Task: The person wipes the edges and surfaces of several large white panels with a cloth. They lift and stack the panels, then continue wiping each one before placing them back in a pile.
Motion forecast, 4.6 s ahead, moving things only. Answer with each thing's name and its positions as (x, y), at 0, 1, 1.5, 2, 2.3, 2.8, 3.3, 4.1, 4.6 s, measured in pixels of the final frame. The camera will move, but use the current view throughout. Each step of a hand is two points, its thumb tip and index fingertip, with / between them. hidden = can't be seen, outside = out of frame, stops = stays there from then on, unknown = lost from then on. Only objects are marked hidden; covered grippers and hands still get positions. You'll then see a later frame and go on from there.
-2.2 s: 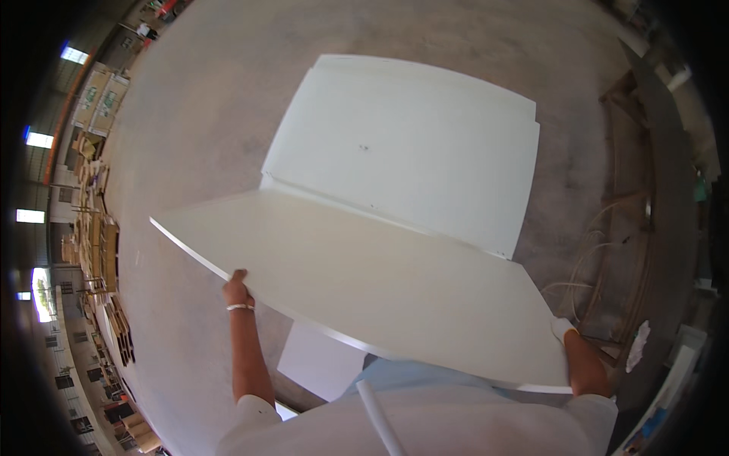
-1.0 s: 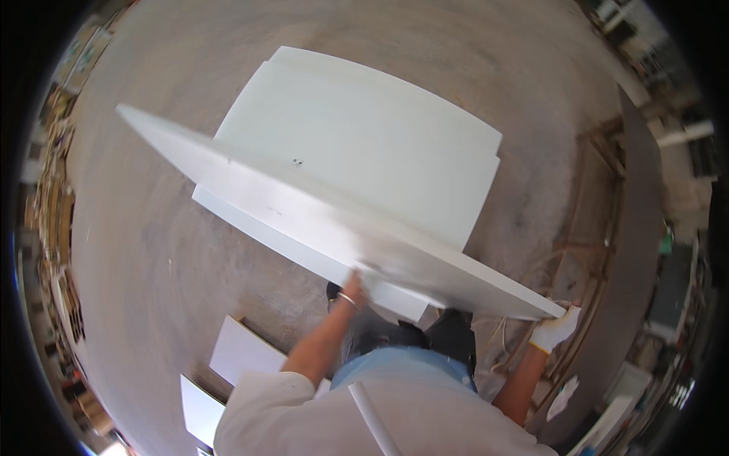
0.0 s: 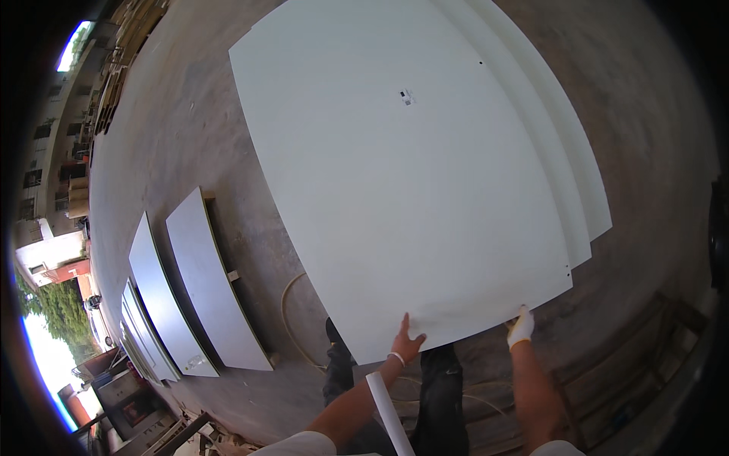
large white panel with drilled holes: (399, 177) (424, 178) (412, 182) (432, 174) (425, 174) (407, 175) (430, 162) (443, 166) (485, 170)
left hand: (420, 333)/(398, 312) (317, 252)/(318, 254) (287, 242)/(295, 246) (298, 232)/(308, 239) (292, 229)/(299, 236) (289, 217)/(287, 232) (306, 207)/(303, 224) (301, 205)/(299, 219) (390, 165)/(383, 144)
right hand: (523, 306)/(522, 304) (487, 316)/(479, 316) (450, 334)/(442, 332) (487, 316)/(479, 315) (467, 326)/(460, 327) (441, 335)/(435, 336) (503, 311)/(501, 313) (527, 277)/(535, 285) (566, 253)/(587, 251)

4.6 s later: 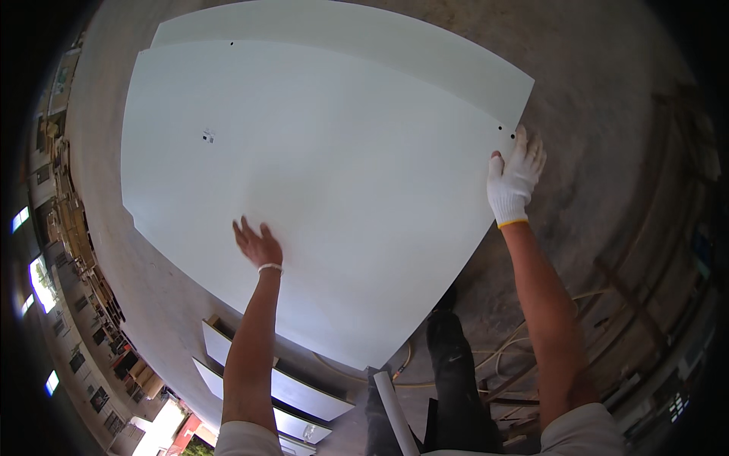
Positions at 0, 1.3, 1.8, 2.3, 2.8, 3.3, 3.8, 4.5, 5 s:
large white panel with drilled holes: (296, 182) (282, 162) (275, 158) (285, 162) (297, 178) (282, 187) stops
left hand: (262, 226)/(242, 218) (327, 167)/(293, 147) (323, 163)/(292, 148) (316, 158)/(286, 147) (307, 136)/(279, 129) (375, 317)/(368, 291) (387, 339)/(391, 327) (336, 320)/(336, 316) (317, 370)/(317, 367)
right hand: (497, 155)/(521, 132) (350, 84)/(359, 58) (496, 146)/(499, 117) (499, 149)/(520, 122) (490, 261)/(511, 245) (488, 372)/(488, 365) (462, 420)/(466, 410) outside outside

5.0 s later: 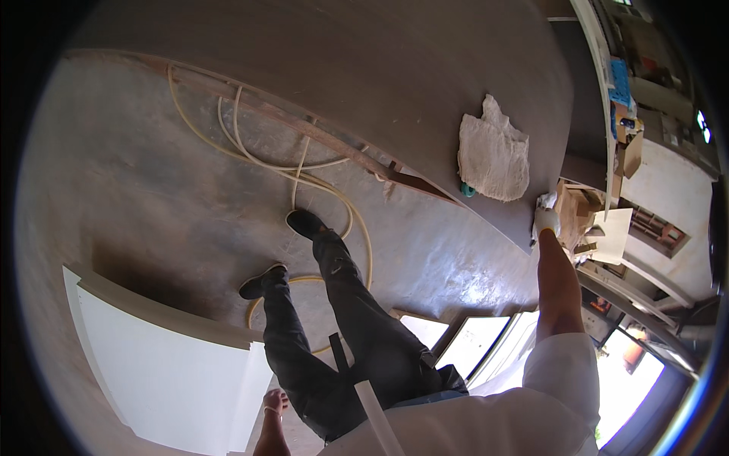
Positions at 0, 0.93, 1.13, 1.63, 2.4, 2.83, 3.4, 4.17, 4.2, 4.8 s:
white wiping cloth: (546, 205) (129, 407) (133, 425) (98, 334) (101, 345) (91, 311) (97, 332) (92, 321) (89, 306) (98, 315)
left hand: (274, 384)/(278, 381) (178, 396)/(147, 399) (148, 419)/(137, 420) (87, 346)/(88, 332) (168, 309)/(175, 300) (138, 311)/(139, 300) (137, 310)/(140, 300) (148, 319)/(151, 309) (148, 318)/(152, 308) (144, 296)/(148, 285)
right hand: (540, 204)/(544, 209) (153, 403)/(136, 369) (136, 423)/(128, 393) (97, 307)/(97, 297) (112, 342)/(104, 344) (104, 308)/(97, 312) (108, 327)/(99, 327) (106, 320)/(99, 320) (102, 303)/(96, 302) (102, 305)/(100, 312)

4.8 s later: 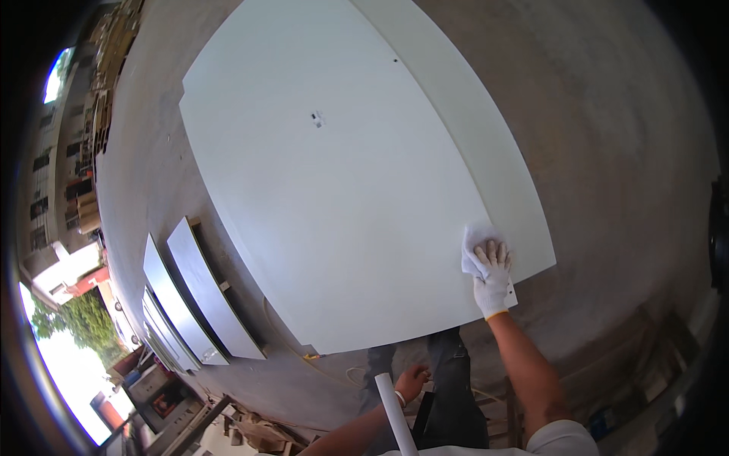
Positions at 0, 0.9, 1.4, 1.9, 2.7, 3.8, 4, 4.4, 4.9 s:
white wiping cloth: (483, 249) (490, 169) (359, 337) (283, 242) (244, 183) (259, 213) (317, 315) (365, 396) (327, 379)
left hand: (424, 372)/(427, 368) (446, 383)/(449, 376) (421, 392)/(426, 388) (406, 396)/(411, 391) (400, 389)/(406, 384) (409, 395)/(415, 390) (408, 397)/(414, 393) (404, 398)/(411, 393) (357, 404)/(361, 399)
right hand: (479, 272)/(481, 251) (481, 185)/(486, 167) (371, 348)/(362, 342) (292, 250)/(281, 245) (253, 195)/(244, 187) (268, 220)/(257, 218) (326, 328)/(312, 321) (365, 395)/(370, 392) (328, 384)/(328, 374)

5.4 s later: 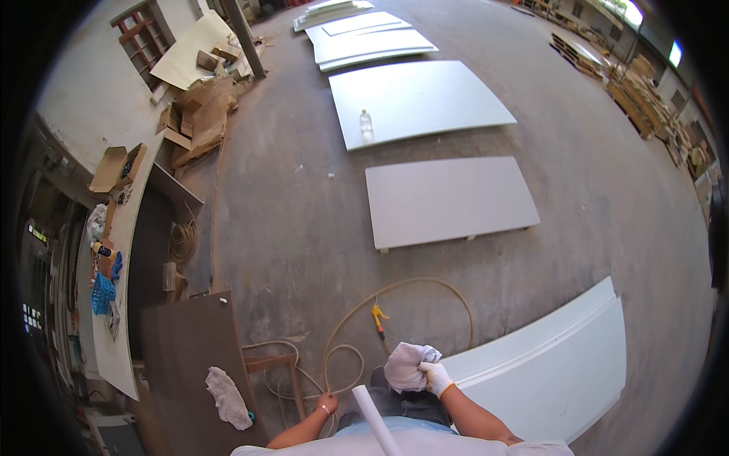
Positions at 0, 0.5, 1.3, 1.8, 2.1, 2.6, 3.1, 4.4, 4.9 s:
white wiping cloth: (410, 365) (456, 290) (404, 197) (385, 179) (377, 132) (368, 129) (370, 123) (366, 133) (348, 126)
clear plastic bottle with yellow cap: (366, 125) (366, 125) (366, 125) (366, 125) (366, 125) (367, 127) (365, 123) (357, 137) (340, 127)
large plain white panel: (421, 100) (421, 100) (421, 100) (421, 100) (421, 100) (421, 100) (379, 134) (377, 118) (367, 102)
left hand: (336, 396)/(336, 397) (342, 348)/(343, 346) (270, 248)/(271, 251) (282, 196)/(279, 201) (275, 151)/(273, 156) (331, 130)/(329, 133) (345, 118)/(348, 121) (341, 137)/(341, 143) (318, 121)/(320, 125)
right hand: (417, 366)/(415, 358) (461, 288)/(457, 283) (411, 192)/(407, 192) (392, 172)/(393, 175) (378, 129)/(383, 134) (366, 131)/(371, 127) (370, 125)/(373, 119) (364, 136)/(369, 131) (347, 130)/(351, 125)

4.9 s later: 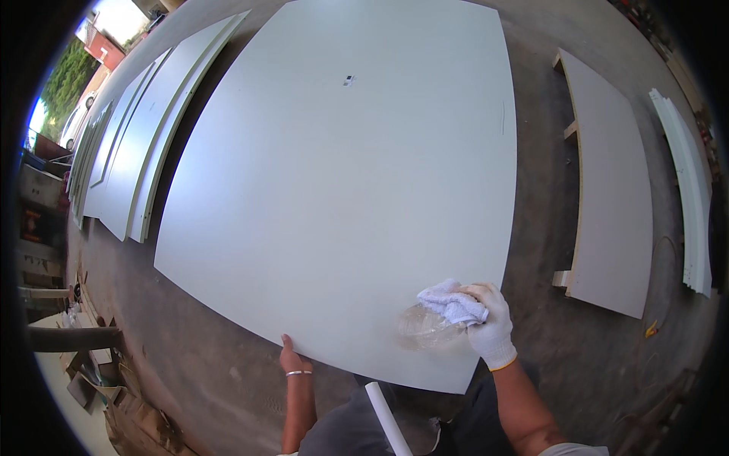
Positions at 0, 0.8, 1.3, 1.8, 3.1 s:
white wiping cloth: (453, 303) (486, 295) (466, 286) (442, 303) (481, 280)
clear plastic bottle with yellow cap: (428, 326) (449, 306) hidden hidden (446, 302)
large plain white panel: (347, 182) (375, 170) (393, 158) (441, 158) (441, 158)
left hand: (283, 333)/(292, 329) (298, 325)/(310, 321) (292, 298)/(303, 299) (322, 312)/(314, 312) (412, 334)/(391, 293)
right hand: (467, 309)/(464, 291) (495, 303)/(498, 284) (466, 301)/(473, 278) (433, 320)/(431, 300) (481, 289)/(479, 271)

